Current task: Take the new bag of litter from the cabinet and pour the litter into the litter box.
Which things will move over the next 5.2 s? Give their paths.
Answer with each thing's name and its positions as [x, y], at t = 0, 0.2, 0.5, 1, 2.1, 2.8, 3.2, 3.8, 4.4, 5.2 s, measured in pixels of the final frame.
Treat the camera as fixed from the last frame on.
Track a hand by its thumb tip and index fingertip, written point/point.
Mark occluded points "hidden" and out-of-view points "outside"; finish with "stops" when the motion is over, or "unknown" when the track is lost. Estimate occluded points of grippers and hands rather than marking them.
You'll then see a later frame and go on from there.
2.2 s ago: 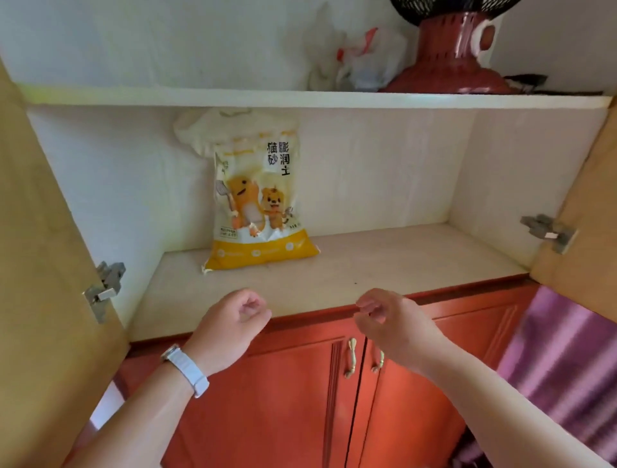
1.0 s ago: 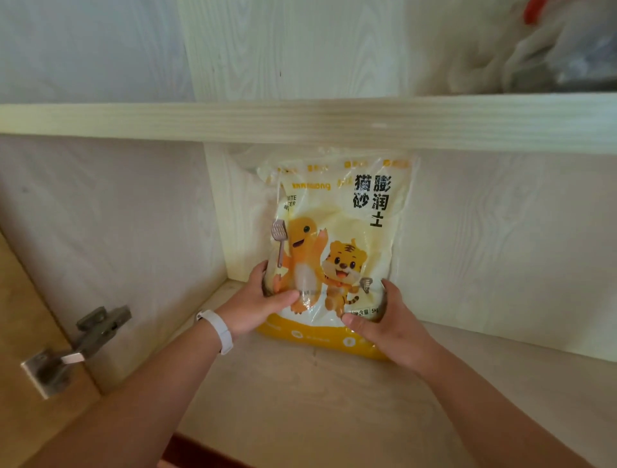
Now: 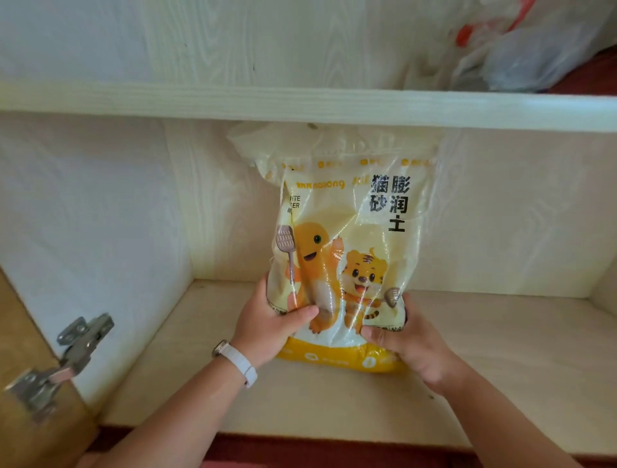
white and yellow cat litter bag: [342, 251] [367, 268] [423, 299] [434, 304] outside hidden hidden hidden hidden hidden
left hand: [316, 312]/[295, 283] [333, 331]/[308, 296] [360, 338]/[352, 326] [376, 321]/[357, 305] [475, 385]/[451, 426] unknown
right hand: [361, 338]/[374, 302] [386, 359]/[391, 317] [436, 393]/[432, 342] [454, 327]/[435, 328] outside unknown

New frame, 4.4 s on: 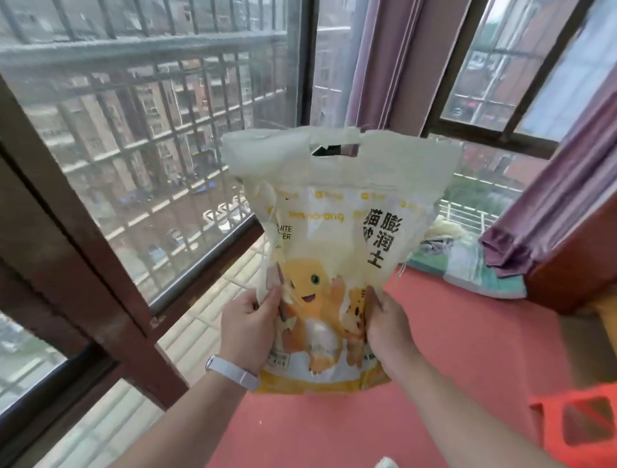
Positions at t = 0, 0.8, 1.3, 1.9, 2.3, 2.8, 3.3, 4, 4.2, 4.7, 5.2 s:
white and yellow cat litter bag: [328, 262] [383, 248] [358, 316] [353, 323] [349, 332] [357, 340] [352, 338] [352, 344] [351, 346] [353, 348] [349, 342]
left hand: [277, 286]/[283, 311] [352, 253]/[352, 274] [335, 322]/[339, 335] [337, 336]/[342, 336] [336, 341]/[352, 346] [355, 352]/[356, 350] [352, 351]/[339, 350] [353, 352]/[334, 346] [354, 352]/[335, 350] [355, 354]/[339, 355] [349, 346]/[337, 350]
right hand: [370, 285]/[350, 300] [405, 258]/[397, 269] [376, 323]/[377, 336] [372, 324]/[377, 339] [361, 324]/[369, 337] [365, 321]/[371, 332] [360, 321]/[368, 332] [350, 325]/[357, 334] [348, 325]/[356, 335] [347, 325]/[356, 334] [339, 318]/[349, 326]

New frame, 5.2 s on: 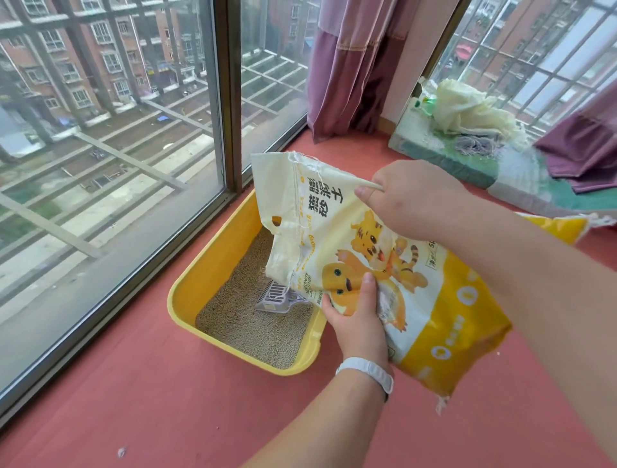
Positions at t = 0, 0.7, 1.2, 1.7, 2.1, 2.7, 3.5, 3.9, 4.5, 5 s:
white and yellow cat litter bag: [376, 261] [378, 252] [397, 242] [411, 238] [441, 236] [436, 238] [370, 233] [365, 250] [415, 261] [391, 250]
left hand: [375, 274]/[330, 288] [380, 256]/[333, 279] [401, 242]/[348, 265] [410, 246]/[362, 263] [438, 244]/[385, 266] [437, 241]/[381, 263] [372, 236]/[328, 265] [372, 251]/[326, 276] [383, 265]/[349, 265] [352, 243]/[359, 255]
right hand: [356, 182]/[390, 204] [345, 167]/[380, 184] [364, 154]/[398, 175] [386, 153]/[421, 175] [414, 148]/[451, 169] [405, 151]/[441, 170] [329, 157]/[364, 173] [324, 173]/[359, 187] [431, 192]/[457, 227] [447, 215]/[487, 255]

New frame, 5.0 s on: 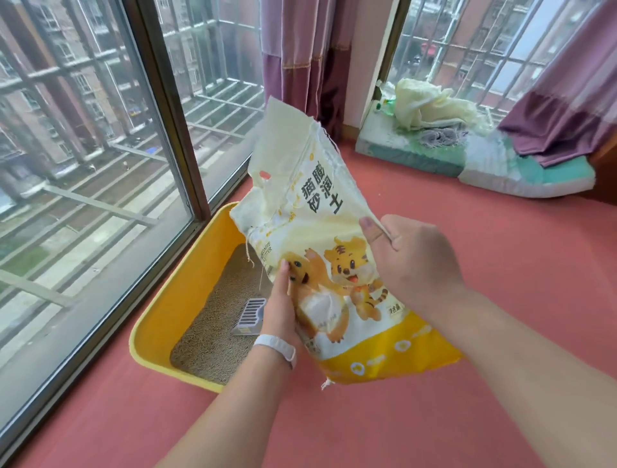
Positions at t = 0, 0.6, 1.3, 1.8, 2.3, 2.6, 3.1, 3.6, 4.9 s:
white and yellow cat litter bag: [328, 259] [360, 288] [351, 305] [338, 299] [342, 293] [346, 286] [349, 279] [348, 275] [398, 272]
left hand: [295, 256]/[312, 266] [325, 283]/[332, 287] [333, 306]/[327, 296] [283, 284]/[305, 280] [271, 257]/[290, 262] [277, 239]/[282, 240] [287, 218]/[273, 216] [274, 201]/[265, 206] [339, 195]/[345, 196]
right hand: [363, 218]/[402, 251] [408, 266]/[434, 290] [397, 289]/[400, 304] [398, 286]/[399, 288] [394, 279]/[400, 280] [402, 268]/[413, 273] [389, 234]/[408, 266] [384, 234]/[385, 253] [472, 207]/[483, 242]

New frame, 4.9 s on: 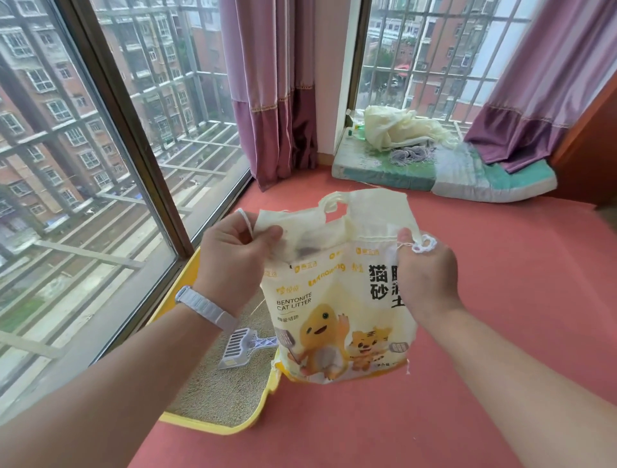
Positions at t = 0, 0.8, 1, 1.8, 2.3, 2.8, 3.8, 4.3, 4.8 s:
white and yellow cat litter bag: [339, 294] [350, 253] [355, 215] hidden hidden hidden hidden hidden hidden
left hand: [280, 232]/[279, 234] [262, 193]/[267, 194] [251, 156]/[254, 150] unknown
right hand: [404, 229]/[413, 260] [427, 233]/[426, 234] [443, 203]/[452, 212] unknown

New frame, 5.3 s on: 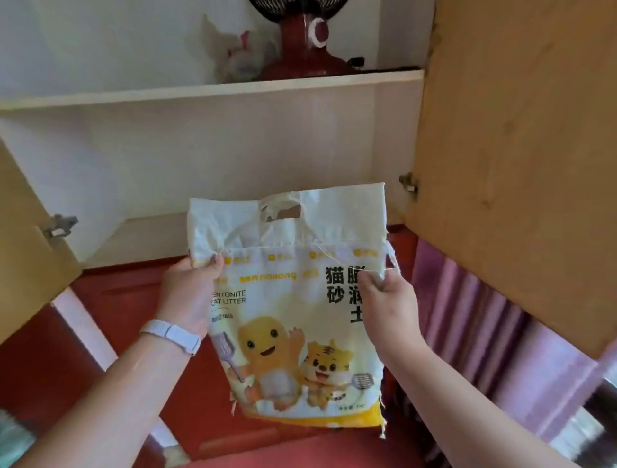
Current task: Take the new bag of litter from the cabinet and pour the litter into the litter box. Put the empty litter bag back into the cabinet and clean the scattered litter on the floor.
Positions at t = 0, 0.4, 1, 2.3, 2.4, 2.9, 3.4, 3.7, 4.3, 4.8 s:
white and yellow cat litter bag: [297, 309] [228, 204] [175, 157] [194, 203] [198, 202] [201, 183] [202, 182] [201, 178] [198, 170] [198, 170]
left hand: [225, 254]/[227, 254] [150, 146]/[149, 146] [81, 109]/[74, 100] [150, 186]/[158, 192] [152, 183]/[159, 189] [160, 165]/[162, 165] [163, 166]/[167, 172] [160, 168]/[150, 166] [204, 227]/[208, 224] [266, 302]/[273, 291]
right hand: [365, 272]/[376, 293] [281, 149]/[284, 166] [199, 116]/[199, 127] [202, 185]/[203, 195] [205, 185]/[208, 199] [216, 163]/[215, 173] [220, 163]/[219, 172] [215, 170]/[221, 168] [240, 220]/[248, 214] [307, 286]/[320, 278]

